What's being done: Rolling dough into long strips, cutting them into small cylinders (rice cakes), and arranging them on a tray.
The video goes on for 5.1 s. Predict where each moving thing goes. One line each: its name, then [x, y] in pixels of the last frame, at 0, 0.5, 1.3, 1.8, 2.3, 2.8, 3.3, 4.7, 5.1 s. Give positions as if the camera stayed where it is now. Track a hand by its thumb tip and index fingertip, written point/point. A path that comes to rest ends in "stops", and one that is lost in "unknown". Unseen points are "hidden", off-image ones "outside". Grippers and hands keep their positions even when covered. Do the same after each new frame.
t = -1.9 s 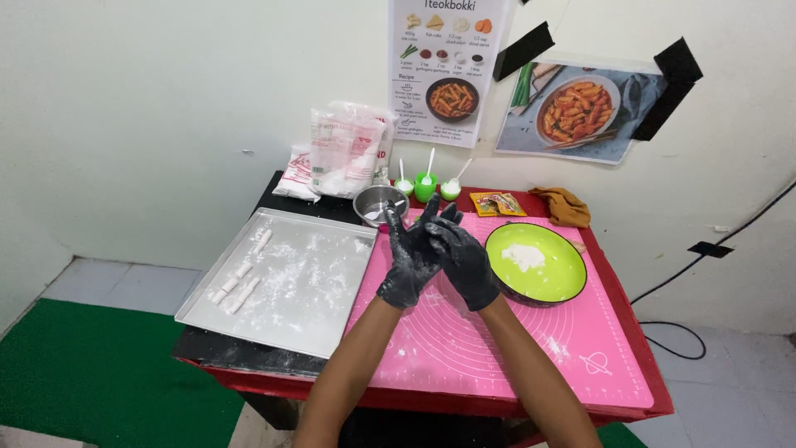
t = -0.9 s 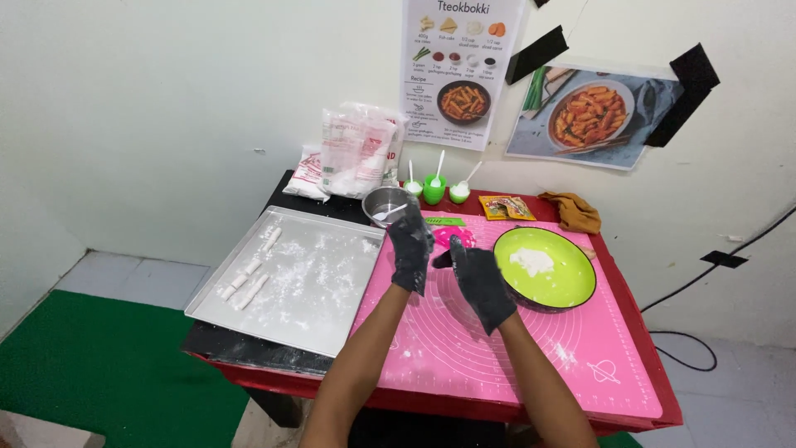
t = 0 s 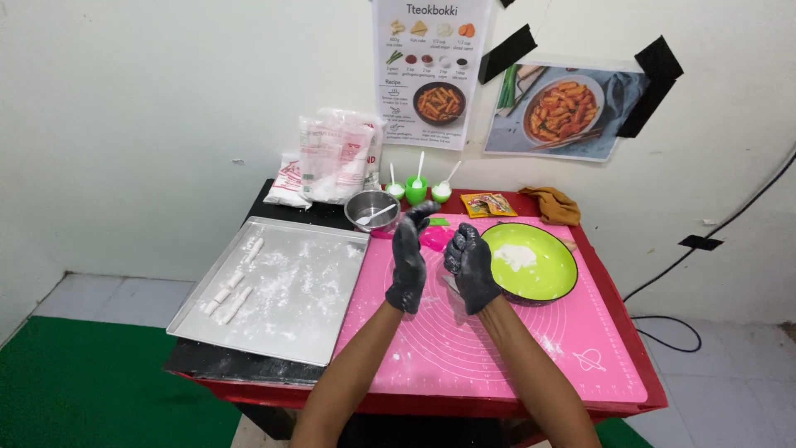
small piece of white dough: hidden hidden hidden hidden [418, 236] hidden hidden [451, 246] hidden
left hand: [415, 219]/[425, 202] [412, 214]/[420, 229] [390, 213]/[427, 202] [460, 239]/[450, 232] [406, 200]/[424, 223] [421, 212]/[432, 196] [461, 239]/[454, 230] [386, 204]/[422, 193] [428, 219]/[437, 206]
right hand: [462, 219]/[463, 244] [446, 217]/[409, 236] [450, 230]/[449, 226] [476, 222]/[441, 227] [439, 240]/[436, 224] [472, 221]/[467, 223] [470, 215]/[440, 234] [450, 237]/[451, 246] [463, 228]/[446, 223]

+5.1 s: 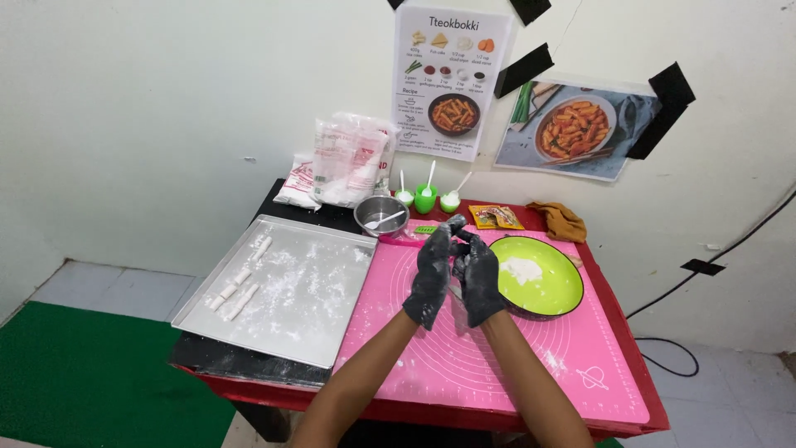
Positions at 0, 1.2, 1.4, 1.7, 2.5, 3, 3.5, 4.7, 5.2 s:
small piece of white dough: hidden hidden hidden hidden hidden hidden [431, 315] [435, 291] hidden
left hand: [441, 225]/[450, 212] [426, 226]/[440, 211] [429, 214]/[439, 199] [436, 222]/[447, 207] [445, 247]/[439, 228] [429, 224]/[440, 224] [430, 229]/[440, 236] [429, 222]/[429, 222] [427, 245]/[436, 234]
right hand: [474, 236]/[457, 230] [453, 253]/[450, 228] [464, 242]/[458, 226] [452, 248]/[448, 233] [455, 279]/[445, 269] [441, 286]/[433, 285] [427, 318]/[418, 298] [426, 287]/[426, 281] [442, 267]/[429, 257]

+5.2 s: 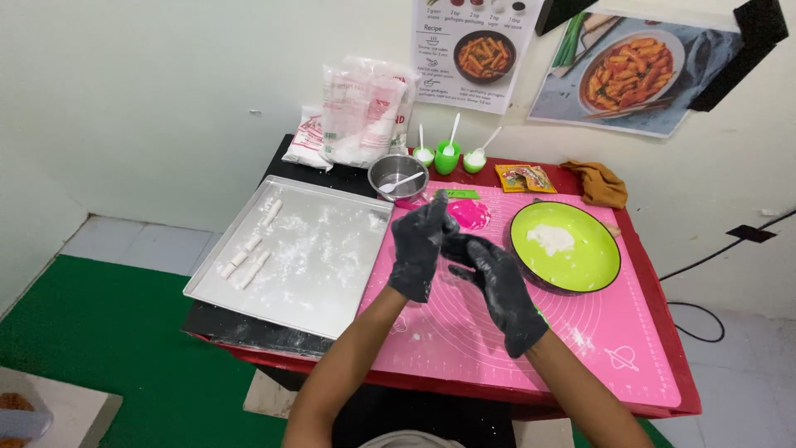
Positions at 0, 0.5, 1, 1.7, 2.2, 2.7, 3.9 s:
left hand: [446, 214]/[457, 202] [435, 188]/[423, 158] [420, 180]/[418, 165] [418, 188]/[415, 174] [404, 173]/[401, 158] [398, 218]/[388, 212] [382, 210]/[378, 204]
right hand: [463, 241]/[449, 229] [450, 259]/[444, 248] [432, 287]/[431, 257] [399, 255]/[396, 233] [389, 266]/[396, 234] [406, 290]/[400, 256] [408, 259]/[405, 244]

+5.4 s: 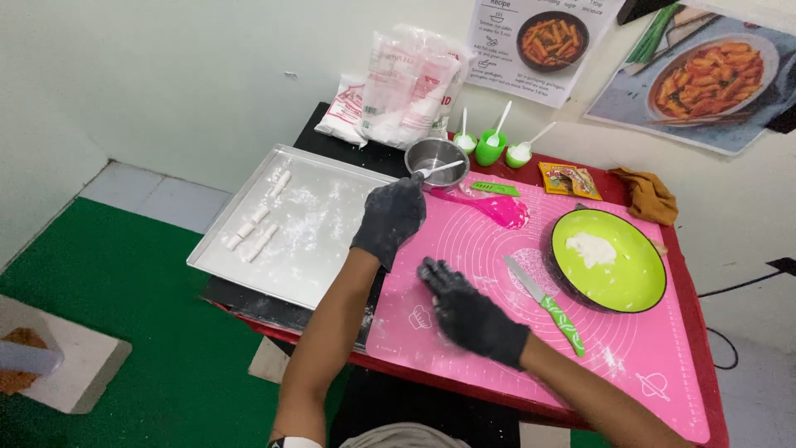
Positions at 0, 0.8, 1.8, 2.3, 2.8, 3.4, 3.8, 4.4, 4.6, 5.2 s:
left hand: [423, 190]/[417, 198] [421, 194]/[427, 184] [433, 191]/[425, 201] [434, 201]/[428, 210] [438, 215]/[438, 197] [428, 210]/[434, 192] [431, 210]/[438, 192] stops
right hand: [434, 308]/[419, 268] [421, 288]/[422, 255] [429, 294]/[431, 260] [415, 314]/[413, 275] [423, 305]/[427, 262] [422, 358]/[411, 309] [433, 363]/[427, 315] [462, 367]/[462, 321] [447, 370]/[440, 324] [451, 335]/[451, 290]

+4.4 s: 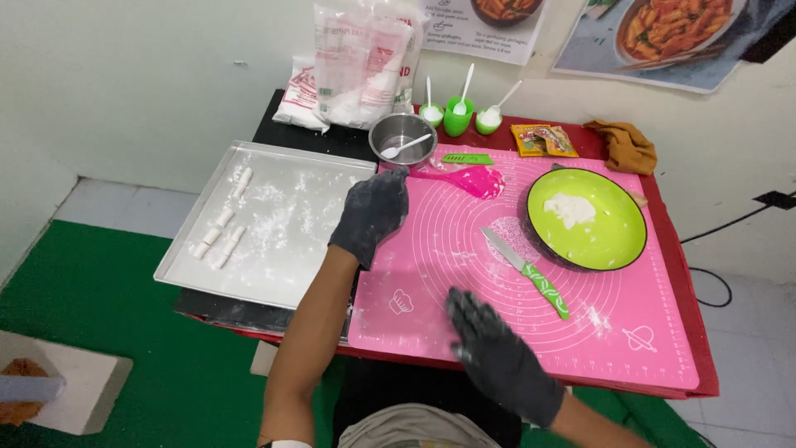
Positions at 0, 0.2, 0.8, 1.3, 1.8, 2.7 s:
right hand: [448, 348]/[442, 303] [432, 353]/[419, 309] [433, 318]/[428, 273] [454, 273]/[465, 232] [472, 271]/[474, 237] [485, 266]/[479, 242]

